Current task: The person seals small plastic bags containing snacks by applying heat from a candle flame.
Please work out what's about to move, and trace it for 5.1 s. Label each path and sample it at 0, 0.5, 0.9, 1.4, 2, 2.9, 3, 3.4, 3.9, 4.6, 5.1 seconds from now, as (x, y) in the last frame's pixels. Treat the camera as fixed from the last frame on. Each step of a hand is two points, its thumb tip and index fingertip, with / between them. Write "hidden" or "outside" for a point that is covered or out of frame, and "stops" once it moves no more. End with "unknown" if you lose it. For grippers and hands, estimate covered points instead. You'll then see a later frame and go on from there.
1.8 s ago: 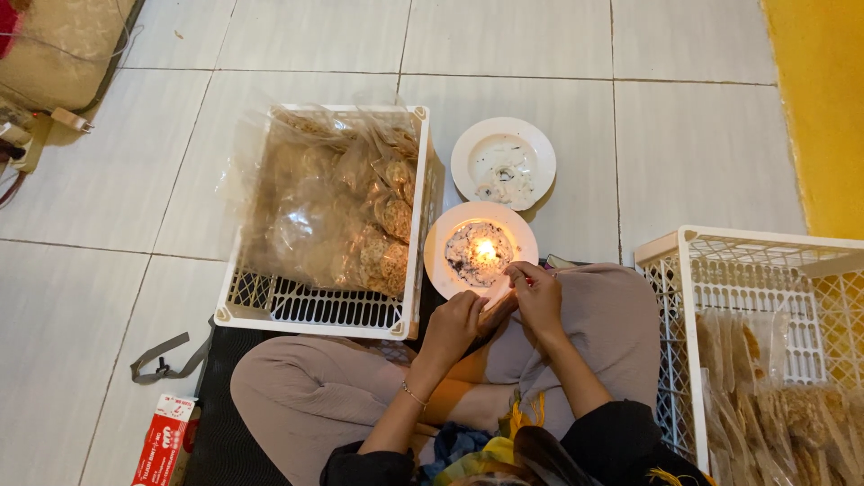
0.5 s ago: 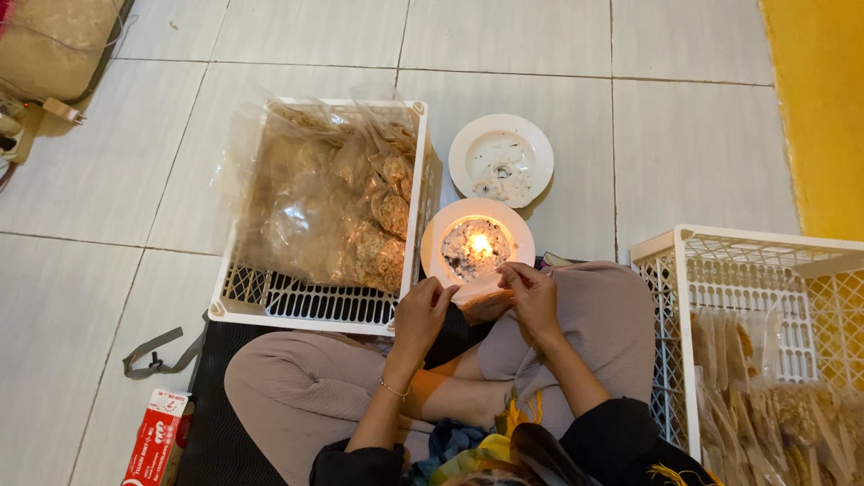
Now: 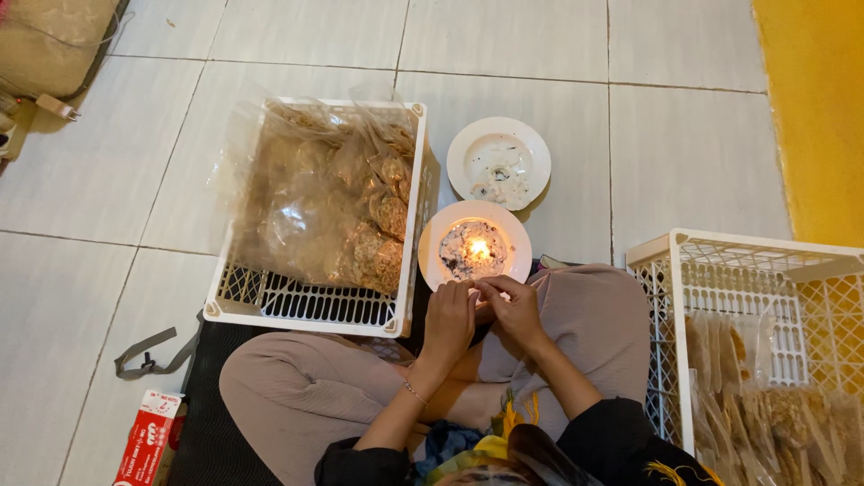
left hand: (477, 295)/(472, 286) (477, 295)/(469, 297) (470, 297)/(464, 299) (472, 301)/(465, 302) (468, 301)/(460, 303) (448, 295)/(437, 303) (444, 294)/(434, 300) (459, 297)/(453, 286) (463, 296)/(460, 295) stops
right hand: (482, 286)/(477, 282) (483, 284)/(478, 281) (486, 285)/(476, 282) (483, 289)/(479, 287) (499, 275)/(494, 273) (498, 274)/(493, 274) (496, 275)/(491, 277) (477, 289)/(472, 288) (480, 287)/(473, 288) (477, 292)/(471, 292) (479, 289)/(477, 288)

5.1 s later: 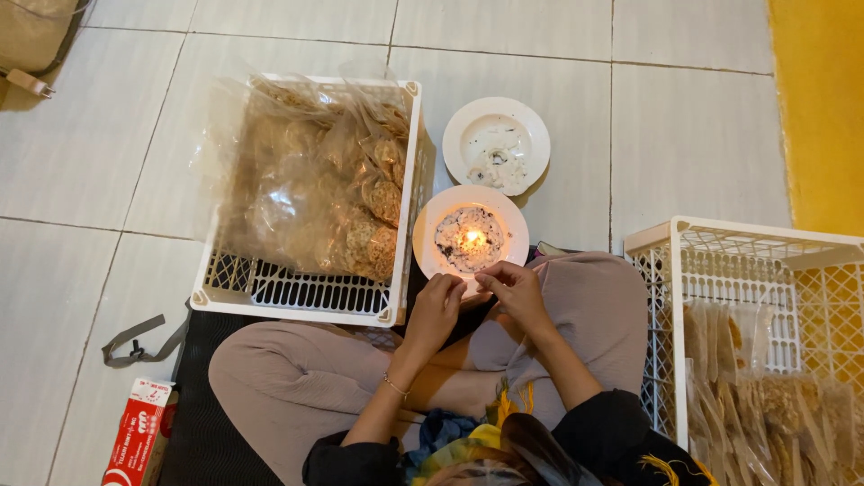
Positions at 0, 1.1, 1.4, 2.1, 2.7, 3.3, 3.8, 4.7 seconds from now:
small clear plastic bag of snacks: (474, 294) (471, 294) (469, 291) (467, 294) (483, 328) (480, 323) (476, 314) (477, 308)
left hand: (463, 286)/(459, 285) (457, 281)/(453, 278) (446, 272)/(441, 264) (438, 268)/(440, 265) (447, 287)/(447, 285) (437, 286)/(442, 291) (432, 283)/(437, 289) (431, 279)/(436, 284)
right hand: (480, 276)/(478, 275) (481, 281)/(473, 286) (496, 267)/(485, 271) (502, 256)/(492, 264) (496, 271)/(488, 279) (490, 270)/(483, 277) (481, 263)/(475, 270) (475, 255)/(473, 262)

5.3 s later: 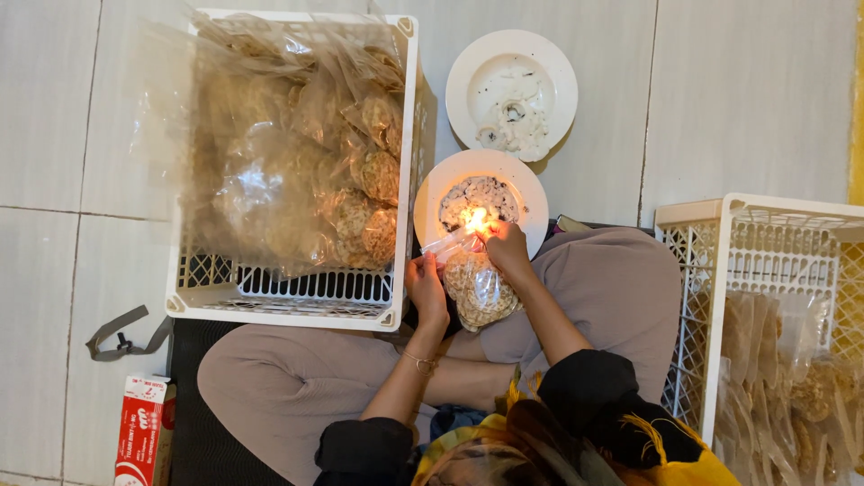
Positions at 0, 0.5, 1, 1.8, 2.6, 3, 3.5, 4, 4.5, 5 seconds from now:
right hand: (478, 230)/(479, 238) (479, 229)/(479, 238) (482, 226)/(478, 234) (492, 230)/(485, 238) (489, 252)/(480, 250) (488, 251)/(483, 249) (486, 248)/(482, 246) (497, 243)/(487, 245) (498, 240)/(489, 246) (490, 236)/(485, 248)

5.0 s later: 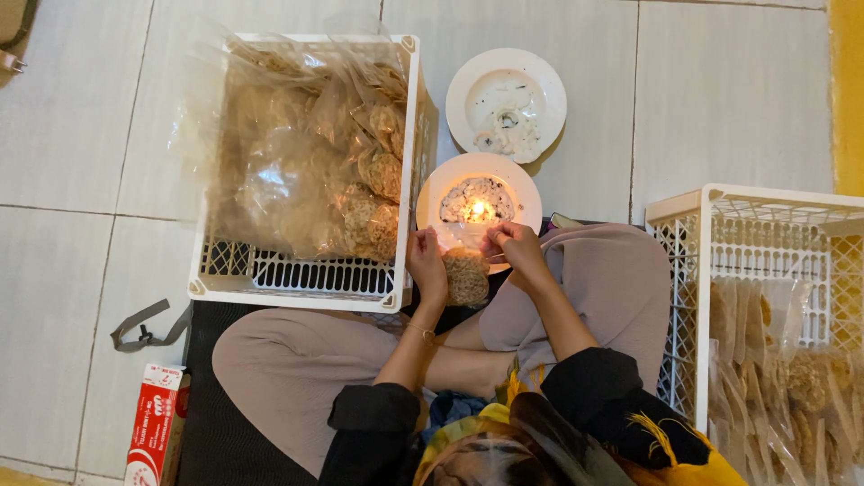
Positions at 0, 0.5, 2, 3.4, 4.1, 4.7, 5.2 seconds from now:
right hand: (491, 228)/(486, 239) (487, 226)/(484, 235) (490, 226)/(488, 226) (492, 233)/(492, 213) (496, 230)/(496, 234) stops

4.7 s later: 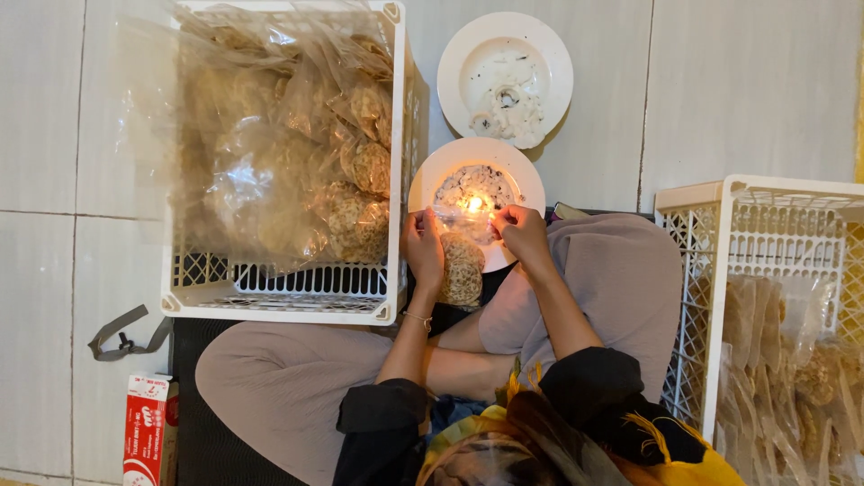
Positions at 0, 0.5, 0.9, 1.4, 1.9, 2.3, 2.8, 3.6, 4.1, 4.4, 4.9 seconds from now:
left hand: (427, 210)/(432, 217) (430, 208)/(435, 217) (431, 207)/(436, 215) (434, 210)/(437, 217) (444, 218)/(442, 221) (430, 214)/(432, 219) (428, 207)/(434, 216) (431, 202)/(432, 212) (434, 203)/(434, 212) (436, 205)/(436, 213) (437, 213)/(437, 220)

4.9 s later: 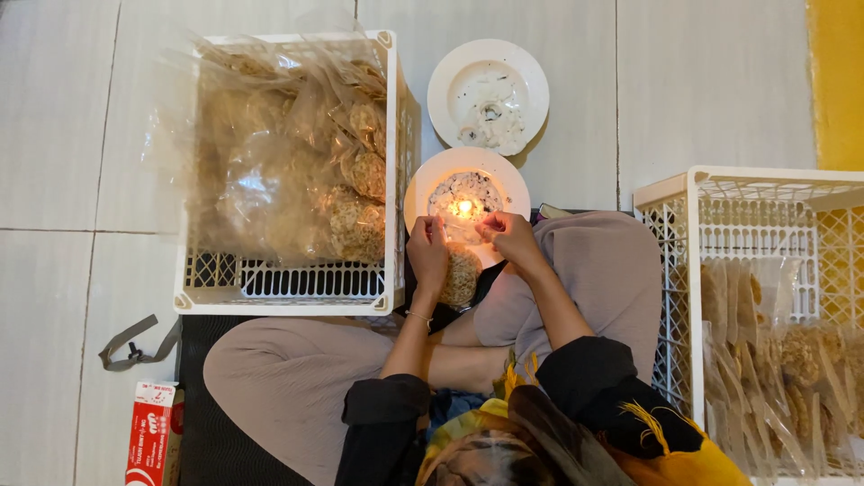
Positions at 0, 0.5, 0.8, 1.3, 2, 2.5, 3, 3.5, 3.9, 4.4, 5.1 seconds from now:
left hand: (438, 216)/(438, 224) (442, 221)/(442, 224) (445, 221)/(444, 225) (440, 220)/(441, 224) (426, 212)/(429, 221) (424, 210)/(429, 219) (424, 213)/(427, 224) (450, 218)/(450, 222) (459, 222)/(457, 227) (458, 222)/(456, 227) (453, 223)/(450, 226)
right hand: (477, 225)/(479, 231) (477, 225)/(479, 228) (472, 225)/(475, 229) (480, 215)/(484, 216) (481, 216)/(479, 221) (479, 211)/(478, 217) (477, 217)/(481, 225) (478, 226)/(478, 229) (481, 229)/(479, 225) (478, 224)/(473, 203) (466, 224)/(467, 220)

